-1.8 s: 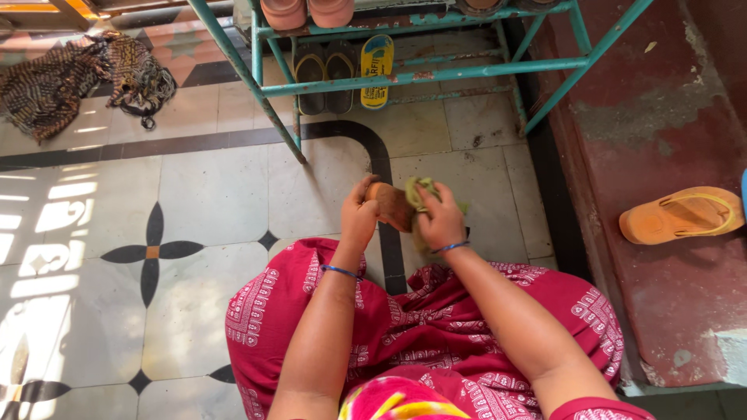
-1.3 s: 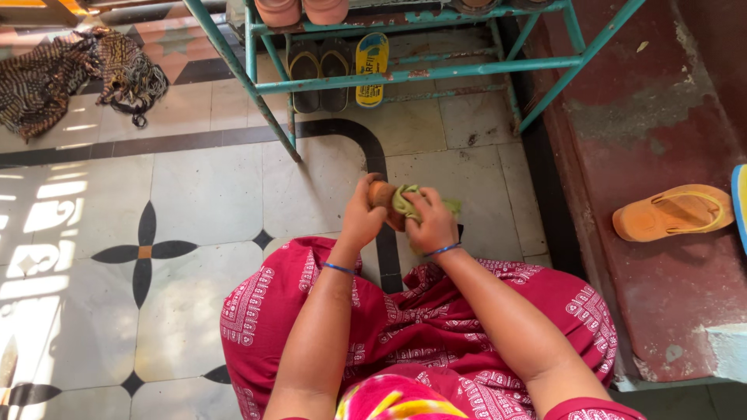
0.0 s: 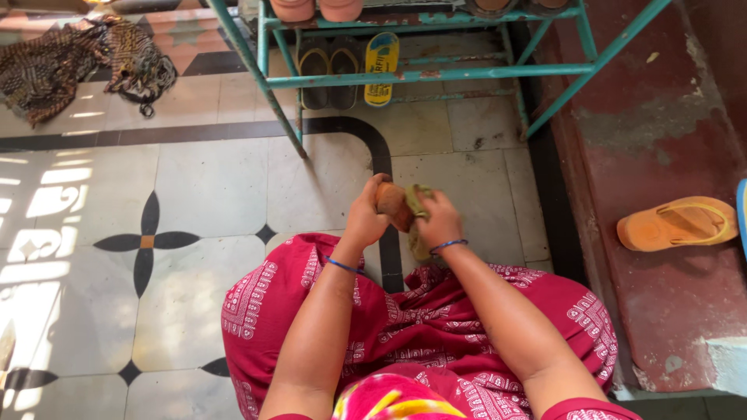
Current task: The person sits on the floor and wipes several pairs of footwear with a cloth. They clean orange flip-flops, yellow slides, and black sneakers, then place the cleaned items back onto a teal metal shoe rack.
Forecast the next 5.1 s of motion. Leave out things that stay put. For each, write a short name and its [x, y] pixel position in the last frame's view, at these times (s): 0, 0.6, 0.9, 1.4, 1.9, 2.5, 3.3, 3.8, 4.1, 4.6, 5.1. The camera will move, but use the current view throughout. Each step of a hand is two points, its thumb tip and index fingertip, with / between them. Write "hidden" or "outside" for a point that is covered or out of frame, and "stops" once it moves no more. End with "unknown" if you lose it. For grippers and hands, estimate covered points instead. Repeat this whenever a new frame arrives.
orange flip-flop: [393, 203] [405, 209] [397, 212] [404, 191] [426, 186] [437, 194] [412, 172] [426, 169] [415, 175] [439, 189] [416, 170]
green cloth: [418, 212] [431, 228] [415, 212] [447, 200] [470, 199] [492, 172] [426, 225] [461, 189] [438, 211] [473, 182] [447, 213]
left hand: [387, 212]/[385, 174] [397, 220]/[399, 178] [393, 218]/[388, 200] [388, 202]/[381, 186] [392, 209]/[390, 190] [397, 198]/[425, 198] [394, 194]/[403, 182] [416, 212]/[409, 187] [410, 212]/[389, 178] [416, 230]/[427, 188] [413, 198]/[383, 165]
right hand: [418, 217]/[415, 188] [436, 209]/[428, 190] [419, 219]/[408, 196] [454, 191]/[447, 167] [488, 172]/[488, 155] [492, 170]/[506, 152] [436, 188]/[432, 182] [433, 212]/[416, 200] [458, 188]/[444, 171] [475, 170]/[480, 154] [450, 181]/[462, 165]

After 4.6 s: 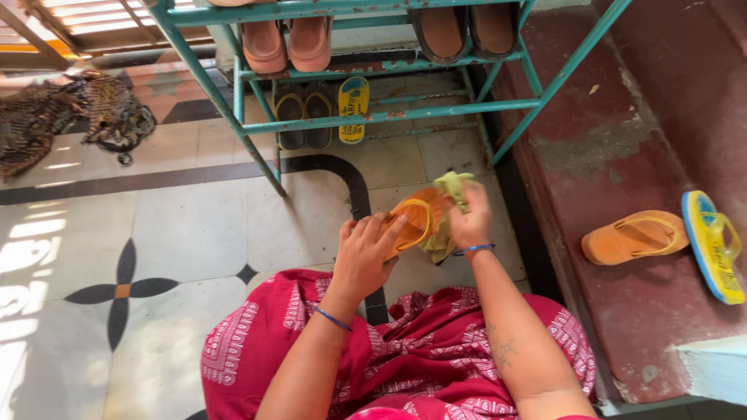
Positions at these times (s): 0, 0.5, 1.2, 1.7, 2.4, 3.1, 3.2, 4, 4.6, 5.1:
orange flip-flop: [416, 218] [393, 200] [362, 212] [377, 216] [399, 245] [394, 231] [396, 226] [396, 245] [372, 221] [338, 208]
green cloth: [447, 210] [425, 241] [409, 254] [444, 229] [433, 223] [410, 215] [415, 214] [401, 224] [396, 222] [400, 247]
left hand: [395, 258]/[403, 217] [391, 228]/[361, 197] [373, 215]/[346, 205] [388, 224]/[353, 203] [406, 254]/[382, 226] [398, 249]/[382, 230] [397, 250]/[382, 232] [403, 247]/[378, 222] [357, 211]/[350, 212] [314, 208]/[317, 206]
right hand: [448, 199]/[452, 184] [426, 210]/[436, 194] [413, 224]/[412, 210] [455, 199]/[467, 187] [435, 205]/[436, 189] [412, 230]/[407, 221] [419, 223]/[413, 207] [410, 236]/[398, 222] [404, 241]/[394, 226] [407, 243]/[398, 234]

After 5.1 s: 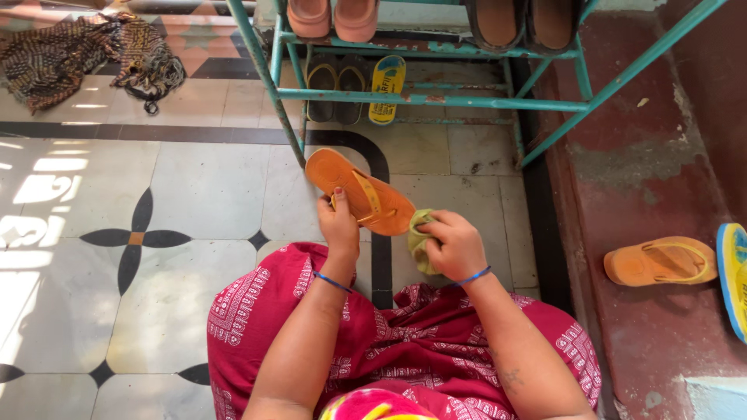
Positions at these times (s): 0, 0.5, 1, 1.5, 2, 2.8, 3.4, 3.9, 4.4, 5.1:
orange flip-flop: [361, 192] [364, 194] [407, 198] [430, 207] [403, 192] [434, 204] [419, 189] [410, 193] [434, 223] [410, 222]
green cloth: [421, 239] [421, 250] [420, 259] [463, 246] [452, 211] [438, 209] [428, 240] [414, 231] [479, 192] [459, 186]
left hand: [338, 189]/[340, 188] [353, 195]/[345, 191] [381, 197]/[381, 187] [399, 207]/[410, 203] [383, 198]/[390, 193] [415, 250]/[420, 214] [394, 230]/[399, 195] [377, 248]/[377, 211] [395, 259]/[406, 232] [378, 254]/[384, 223]
right hand: [429, 236]/[421, 226] [432, 241]/[420, 231] [435, 234]/[432, 212] [462, 224]/[453, 204] [465, 209]/[471, 194] [429, 230]/[432, 214] [454, 224]/[444, 204] [399, 251]/[386, 239] [484, 204]/[485, 174] [456, 212]/[450, 186]

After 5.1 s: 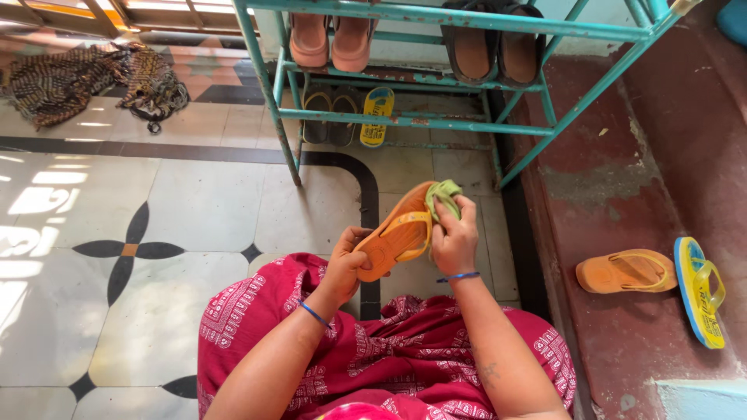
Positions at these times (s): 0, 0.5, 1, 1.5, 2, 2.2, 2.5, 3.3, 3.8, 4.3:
orange flip-flop: [398, 232] [376, 212] [399, 225] [398, 217] [393, 218] [407, 230] [403, 241] [394, 224] [398, 219] [398, 219]
green cloth: [442, 198] [404, 234] [405, 246] [399, 255] [420, 257] [457, 220] [435, 226] [401, 240] [438, 228] [412, 246]
left hand: [367, 262]/[373, 233] [360, 249]/[354, 220] [378, 269]/[377, 235] [376, 264]/[373, 233] [370, 258]/[369, 227] [375, 265]/[381, 234] [375, 269]/[386, 239] [364, 256]/[370, 230] [366, 259]/[369, 225] [368, 258]/[373, 223]
right hand: [440, 223]/[435, 199] [423, 247]/[420, 230] [402, 260]/[409, 224] [399, 256]/[410, 239] [452, 233]/[449, 217] [464, 220]/[474, 207] [442, 238]/[437, 219] [405, 257]/[395, 241] [448, 232]/[449, 204] [430, 239]/[430, 209]

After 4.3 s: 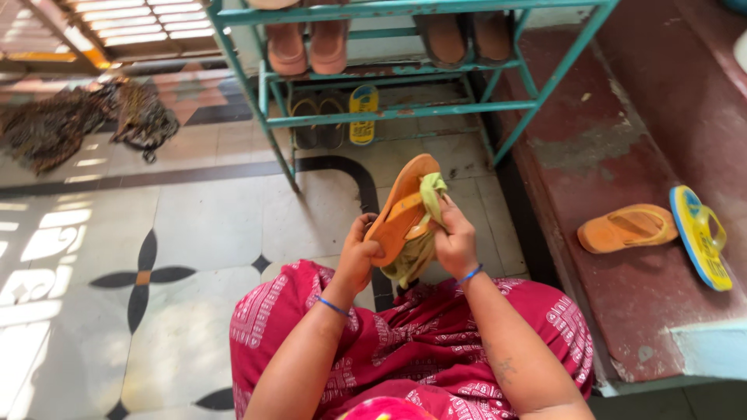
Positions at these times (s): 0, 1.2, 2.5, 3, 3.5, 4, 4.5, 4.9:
orange flip-flop: [403, 209] [401, 218] [404, 220] [396, 222] [386, 227] [343, 197] [365, 195] [424, 157]
green cloth: [420, 231] [415, 256] [442, 234] [429, 222] [409, 215] [389, 257] [403, 265] [403, 265]
left hand: [380, 249]/[379, 216] [369, 251]/[377, 223] [366, 253]/[374, 213] [373, 253]/[369, 214] [371, 232]/[393, 248] [332, 215]/[356, 210] [384, 235]/[362, 225] [382, 215]/[361, 212]
right hand: [436, 222]/[432, 194] [428, 242]/[416, 228] [454, 217]/[450, 202] [434, 233]/[426, 209] [415, 235]/[407, 212] [404, 258]/[389, 243] [385, 254]/[393, 230] [429, 202]/[429, 201]

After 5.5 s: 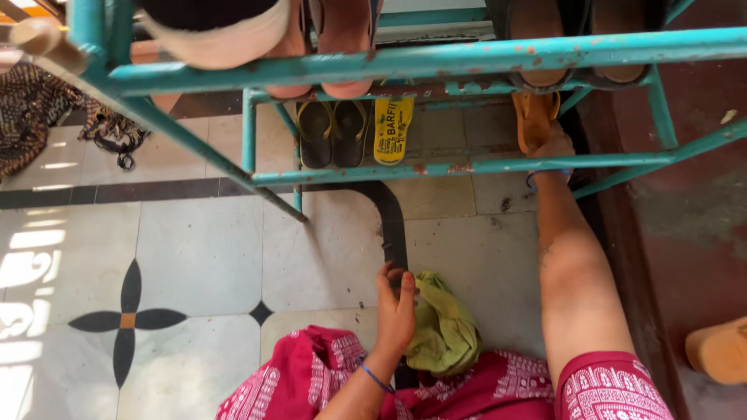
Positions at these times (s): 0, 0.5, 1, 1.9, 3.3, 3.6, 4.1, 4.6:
orange flip-flop: [536, 119] [542, 121] [595, 165] stops
orange flip-flop: [720, 352] [720, 352] [720, 352] [488, 285] [418, 346] [429, 332] stops
green cloth: [441, 325] [441, 325] [441, 325] [441, 325] [440, 354] [449, 315] [449, 338] [453, 346]
left hand: [409, 276]/[394, 262] [409, 281]/[393, 269] [393, 289]/[376, 271] [424, 306]/[452, 297] [429, 341]/[423, 320] [430, 336]/[417, 314] [420, 332]/[408, 300] [431, 337]/[418, 297]
right hand: [530, 140]/[552, 124] [517, 151]/[551, 129] [655, 253]/[678, 232] [523, 276]/[553, 247] [444, 362]/[440, 341] [462, 310]/[459, 297] [459, 307]/[468, 295] [459, 312]/[471, 296]

